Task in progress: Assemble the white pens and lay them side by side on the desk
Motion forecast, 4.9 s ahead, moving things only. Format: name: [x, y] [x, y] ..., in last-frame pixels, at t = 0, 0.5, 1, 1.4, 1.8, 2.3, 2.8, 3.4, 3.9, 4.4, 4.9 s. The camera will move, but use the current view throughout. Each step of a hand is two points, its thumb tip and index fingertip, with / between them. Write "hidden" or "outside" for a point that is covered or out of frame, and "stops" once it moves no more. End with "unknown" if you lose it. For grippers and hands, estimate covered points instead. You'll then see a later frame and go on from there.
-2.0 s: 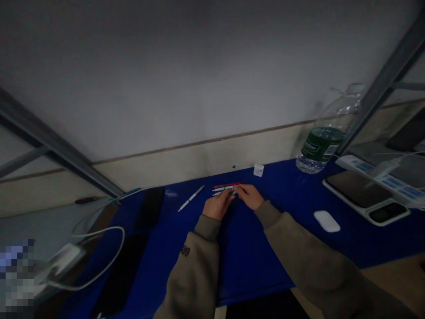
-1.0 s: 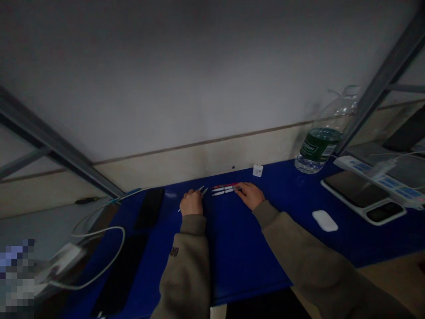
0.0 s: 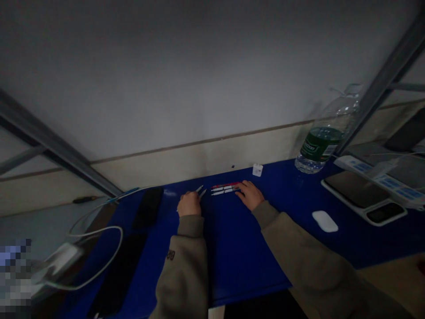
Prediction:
white pen: [201, 195] [198, 193] [192, 201] stops
white pen: [224, 191] [224, 191] [224, 191] [226, 191] [227, 195] [225, 201] [230, 197] [230, 194] [229, 193] [226, 192] [225, 193]
left hand: [199, 199]/[199, 199] [198, 193]/[197, 197] [220, 195]/[218, 190] [227, 196]/[227, 193] [227, 195]/[228, 196] [225, 197]/[225, 203] [226, 197]/[222, 196] [225, 195]/[225, 193] [225, 196]/[227, 191] [227, 198]/[225, 194] [228, 199]/[227, 194]
right hand: [237, 192]/[235, 189] [237, 192]/[234, 189] [236, 194]/[233, 190] [230, 195]/[230, 195] [230, 194]/[229, 198] [228, 197]/[226, 199] unknown

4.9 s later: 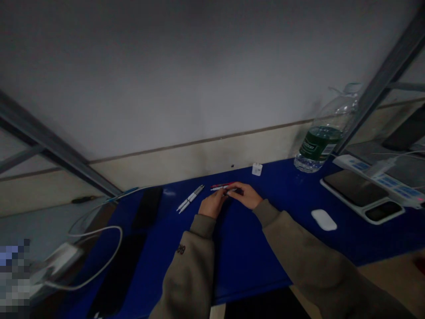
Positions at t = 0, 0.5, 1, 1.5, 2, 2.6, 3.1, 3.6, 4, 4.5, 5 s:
white pen: [226, 192] [222, 195] [216, 195] [217, 195] [227, 196] [225, 192] stops
grey-white pen barrel: hidden [232, 189] [248, 180] [253, 179] [257, 178] stops
left hand: [228, 198]/[227, 193] [229, 196]/[220, 200] [225, 191]/[217, 203] [224, 192]/[218, 196] [232, 198]/[233, 191] [227, 195]/[227, 193] [227, 194]/[227, 194] [226, 193]/[227, 193] stops
right hand: [230, 192]/[228, 190] [234, 187]/[231, 188] [247, 180]/[245, 178] [244, 181]/[242, 173] [230, 189]/[224, 192] [237, 183]/[231, 184] [235, 184]/[230, 183] [237, 182]/[232, 177] [237, 182]/[230, 183] stops

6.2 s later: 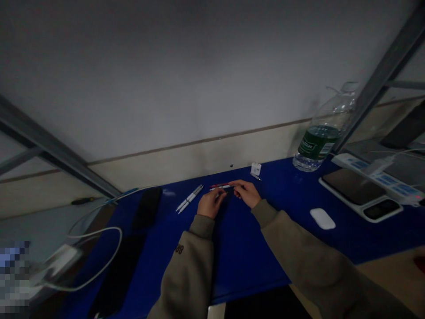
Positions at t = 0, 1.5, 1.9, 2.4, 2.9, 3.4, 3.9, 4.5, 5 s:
white pen: [222, 191] [223, 198] [218, 197] [219, 197] [219, 197] [222, 195] [224, 192] [227, 199] [228, 196]
grey-white pen barrel: [256, 177] [256, 177] [252, 176] [247, 175] [234, 183] [227, 190] hidden hidden hidden
left hand: [226, 195]/[226, 193] [229, 197]/[224, 202] [227, 193]/[221, 201] [227, 194]/[220, 202] [227, 194]/[220, 201] [229, 197]/[225, 193] [227, 196]/[226, 196] [234, 201]/[233, 196] [233, 199]/[232, 198]
right hand: [234, 186]/[229, 185] [226, 195]/[220, 185] [250, 179]/[251, 176] [250, 179]/[251, 179] [240, 178]/[238, 178] [231, 188]/[229, 188] [229, 191]/[226, 190] [230, 188]/[233, 199] [229, 188]/[232, 199]

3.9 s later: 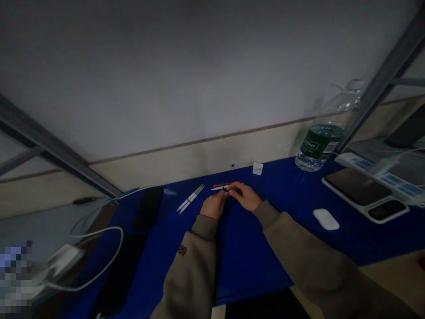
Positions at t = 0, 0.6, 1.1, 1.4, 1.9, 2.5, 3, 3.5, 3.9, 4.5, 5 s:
white pen: [226, 192] [230, 199] [234, 196] [230, 195] [230, 191] [215, 189] [210, 191] [205, 192] [205, 192] [205, 192] [192, 203]
left hand: [229, 196]/[227, 196] [236, 201]/[234, 196] [235, 199]/[234, 198] [233, 198]/[231, 194] [231, 196]/[232, 198] [214, 190]/[213, 189] [208, 195]/[206, 194] [204, 194]/[202, 194] [203, 194]/[201, 193] [202, 192]/[202, 193] [211, 190]/[210, 188]
right hand: [230, 191]/[228, 190] [232, 188]/[235, 199] [231, 188]/[234, 200] [230, 189]/[231, 197] [230, 190]/[230, 197] [236, 188]/[235, 185] [238, 191]/[235, 186] [237, 191]/[236, 191] stops

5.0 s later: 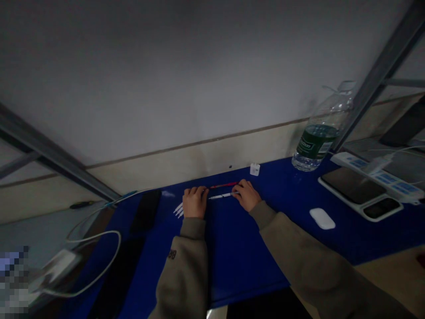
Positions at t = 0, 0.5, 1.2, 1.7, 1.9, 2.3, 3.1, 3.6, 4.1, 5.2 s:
grey-white pen barrel: hidden hidden hidden hidden hidden hidden [226, 192] [233, 185] [247, 181] [249, 175]
left hand: [209, 192]/[207, 190] [223, 196]/[223, 193] [224, 198]/[222, 200] [227, 198]/[225, 197] [228, 200]/[226, 199] [229, 199]/[227, 198] [225, 196]/[223, 197] [221, 193]/[215, 202] [222, 194]/[220, 199] [223, 195]/[223, 197]
right hand: [234, 194]/[233, 193] [229, 197]/[227, 196] [229, 191]/[234, 198] [230, 190]/[228, 187] [232, 188]/[229, 183] [230, 192]/[227, 189] [228, 191]/[226, 190] [239, 181]/[236, 182] [252, 181]/[250, 178] [234, 185]/[230, 183]

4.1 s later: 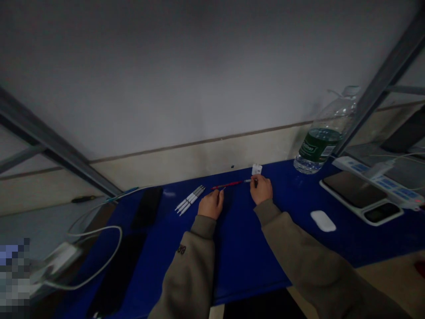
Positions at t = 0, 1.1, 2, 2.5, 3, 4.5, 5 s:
right hand: [253, 181]/[252, 178] [236, 185]/[232, 182] [233, 186]/[228, 186] [233, 187]/[229, 178] [237, 184]/[232, 180] [237, 187]/[231, 187] [236, 188]/[230, 188]

